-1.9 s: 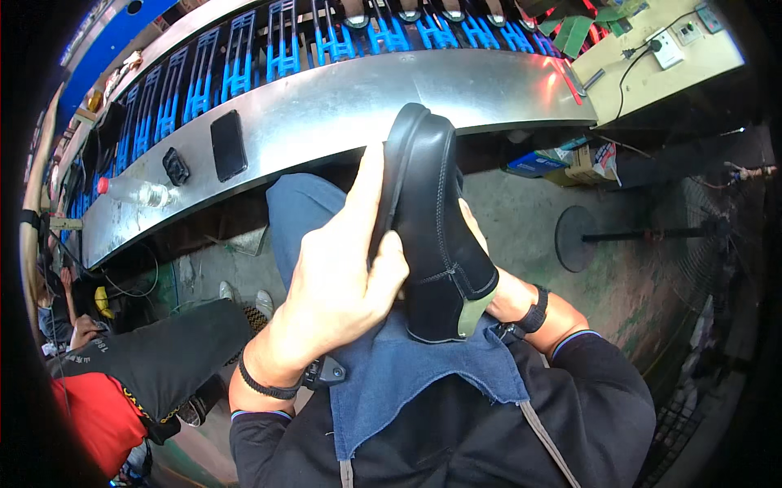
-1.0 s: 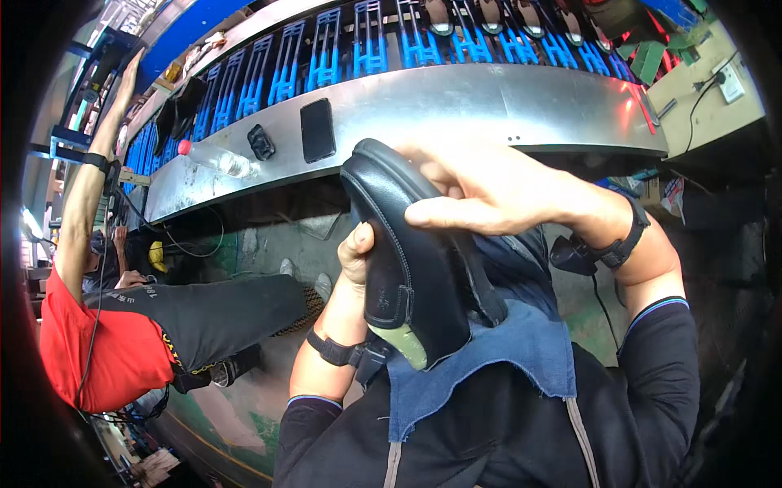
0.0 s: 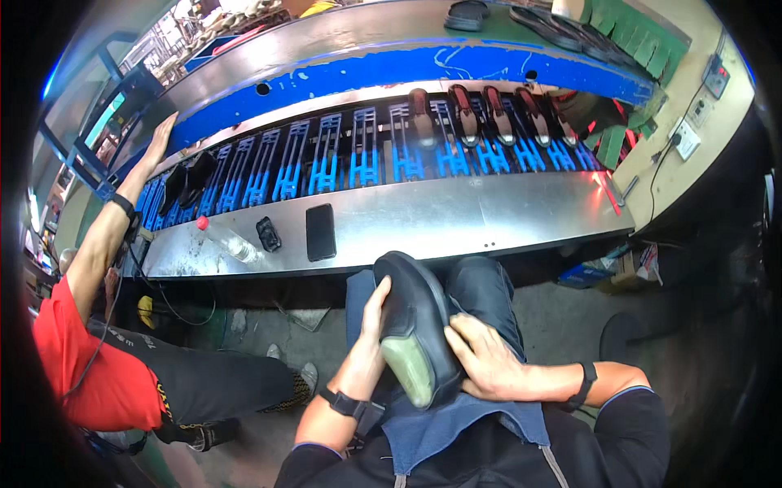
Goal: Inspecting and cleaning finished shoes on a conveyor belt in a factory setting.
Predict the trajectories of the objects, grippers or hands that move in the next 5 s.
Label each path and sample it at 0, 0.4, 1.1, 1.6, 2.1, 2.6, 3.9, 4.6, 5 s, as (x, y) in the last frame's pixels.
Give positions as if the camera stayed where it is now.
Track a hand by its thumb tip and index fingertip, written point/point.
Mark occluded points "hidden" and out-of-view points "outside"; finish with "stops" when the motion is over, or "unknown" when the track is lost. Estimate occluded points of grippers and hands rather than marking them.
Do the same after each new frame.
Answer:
black leather shoe with sole on green last: (415, 329) (428, 311) (442, 295) (436, 249) (445, 274) (453, 282) (434, 298) (430, 207) (321, 174)
black leather shoe upper on last: (422, 116) (422, 116) (422, 116) (422, 116) (422, 116) (422, 116) (422, 116) (422, 116) (443, 147)
left hand: (385, 276)/(412, 274) (372, 294)/(392, 286) (445, 365)/(449, 356) (436, 275)/(428, 263) (432, 296)/(433, 283) (381, 286)/(361, 218) (430, 291)/(418, 282) (435, 236)/(419, 218) (320, 168)/(305, 151)
right hand: (462, 365)/(443, 326) (412, 294)/(410, 248) (475, 356)/(477, 343) (446, 265)/(453, 256) (448, 275)/(432, 260) (492, 242)/(477, 201) (437, 306)/(456, 263) (501, 174)/(483, 175) (385, 148)/(395, 142)

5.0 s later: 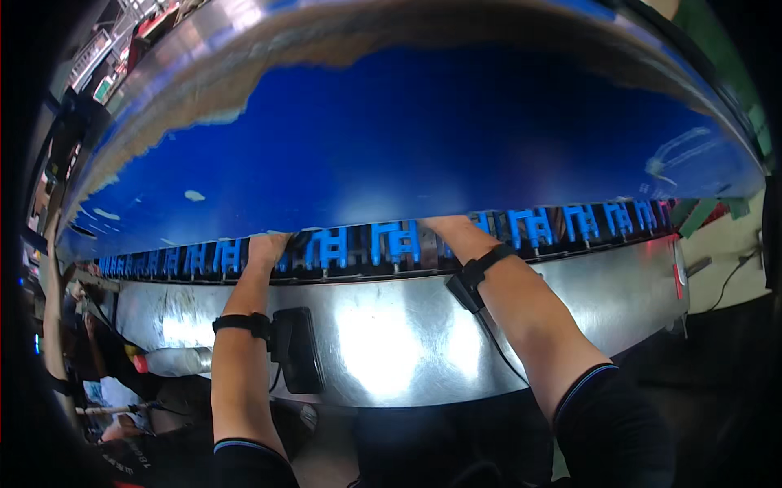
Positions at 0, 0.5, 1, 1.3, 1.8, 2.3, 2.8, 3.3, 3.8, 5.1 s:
black leather shoe with sole on green last: (293, 244) (274, 237) (254, 230) (254, 230) (254, 230) (254, 230) (254, 230) (254, 230) (254, 230) hidden
black leather shoe upper on last: (491, 246) (544, 350) (613, 450) outside outside outside outside hidden hidden outside
left hand: (293, 224)/(269, 198) outside outside outside outside outside outside outside unknown
right hand: (393, 193)/(410, 176) (551, 380)/(570, 344) (601, 399)/(632, 372) (569, 480)/(572, 460) (569, 460)/(536, 458) outside outside outside outside outside

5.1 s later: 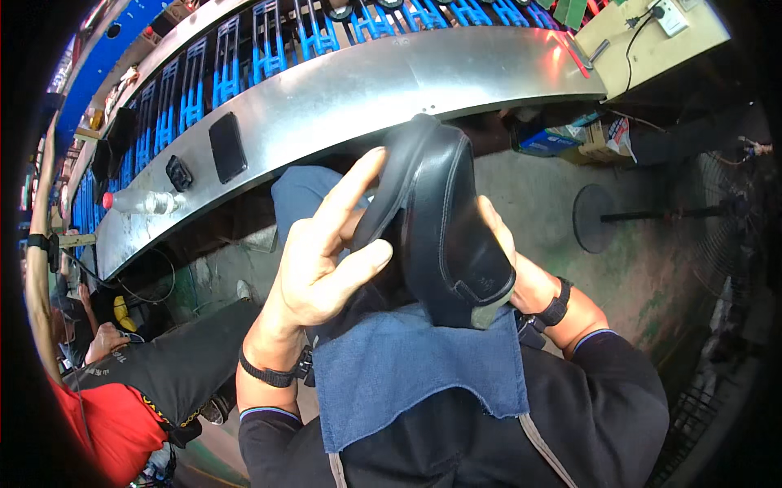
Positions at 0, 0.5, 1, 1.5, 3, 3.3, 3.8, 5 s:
black leather shoe upper on last: (452, 226) (455, 221) (258, 287) (292, 286) (344, 215) (361, 189) (339, 113) (319, 484)
black rubber sole: (391, 195) (403, 199) (265, 213) (279, 203) (373, 254) (384, 252) (352, 145) (402, 417)
left hand: (385, 252)/(366, 158) (419, 278)/(387, 150) (209, 271)/(253, 214) (284, 235)/(236, 173) (350, 190)/(356, 190) (389, 329)/(389, 324) (347, 165)/(336, 145) (350, 401)/(341, 230)
right hand: (480, 191)/(417, 201) (469, 181)/(413, 188) (347, 278)/(324, 229) (331, 237)/(288, 189) (365, 201)/(366, 198) (427, 314)/(429, 304) (356, 159)/(366, 135) (561, 346)/(415, 283)

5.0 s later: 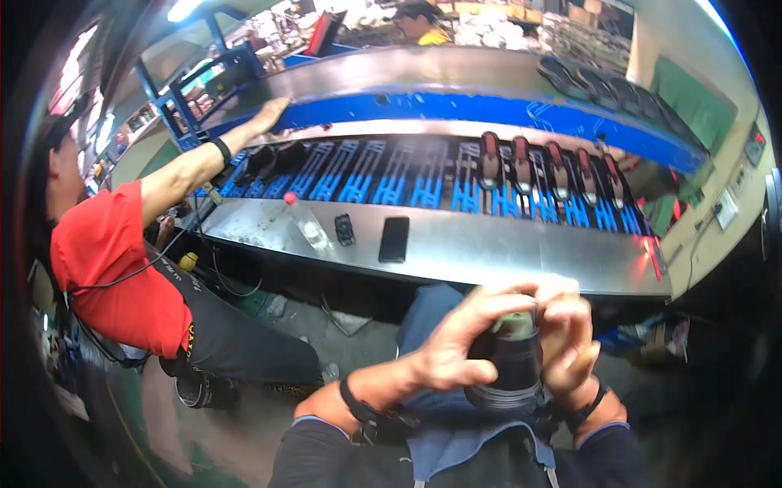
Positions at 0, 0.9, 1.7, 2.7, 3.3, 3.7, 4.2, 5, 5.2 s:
black leather shoe upper on last: (511, 351) (539, 324) (390, 185) (378, 173) (378, 173) (378, 173) (378, 173) hidden hidden
black rubber sole: (503, 396) (537, 325) hidden hidden hidden hidden hidden hidden hidden
black leather shoe upper on last: (490, 160) (490, 160) (492, 179) (562, 251) (558, 360) (552, 341) (522, 355) stops
black rubber sole: (562, 77) hidden hidden (617, 188) (468, 331) (451, 311) (523, 299) (531, 299) (534, 304)
left hand: (486, 375)/(517, 303) (509, 373)/(519, 329) (392, 193)/(379, 178) (562, 266)/(567, 256) (458, 271)/(452, 271) (386, 263)/(441, 270) (481, 299)/(509, 299) (486, 314)/(514, 306) (502, 320)/(522, 310)
right hand: (588, 360)/(547, 317) (578, 312)/(561, 312) (486, 185)/(491, 170) (560, 285)/(572, 261) (549, 332)/(541, 316) (571, 367)/(543, 368) (540, 357)/(498, 347) (541, 354)/(500, 351) (544, 357)/(498, 355)

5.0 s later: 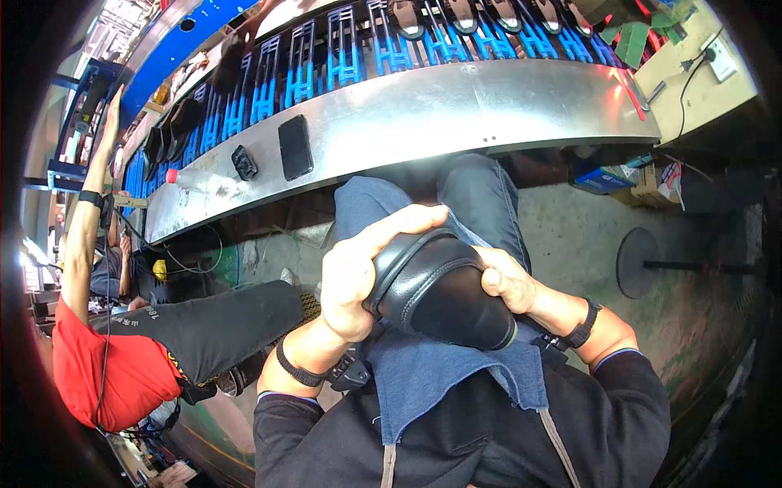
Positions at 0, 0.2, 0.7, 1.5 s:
black leather shoe upper on last: (450, 293) (453, 298) (467, 292) (509, 249)
black rubber sole: (397, 259) (401, 270) (428, 250) (461, 200)
left hand: (353, 273)/(422, 218) (374, 284)/(436, 221) (446, 310)/(423, 234) (457, 260)/(458, 172)
right hand: (488, 275)/(440, 263) (495, 279)/(440, 265) (499, 272)/(455, 269) (526, 218)/(461, 225)

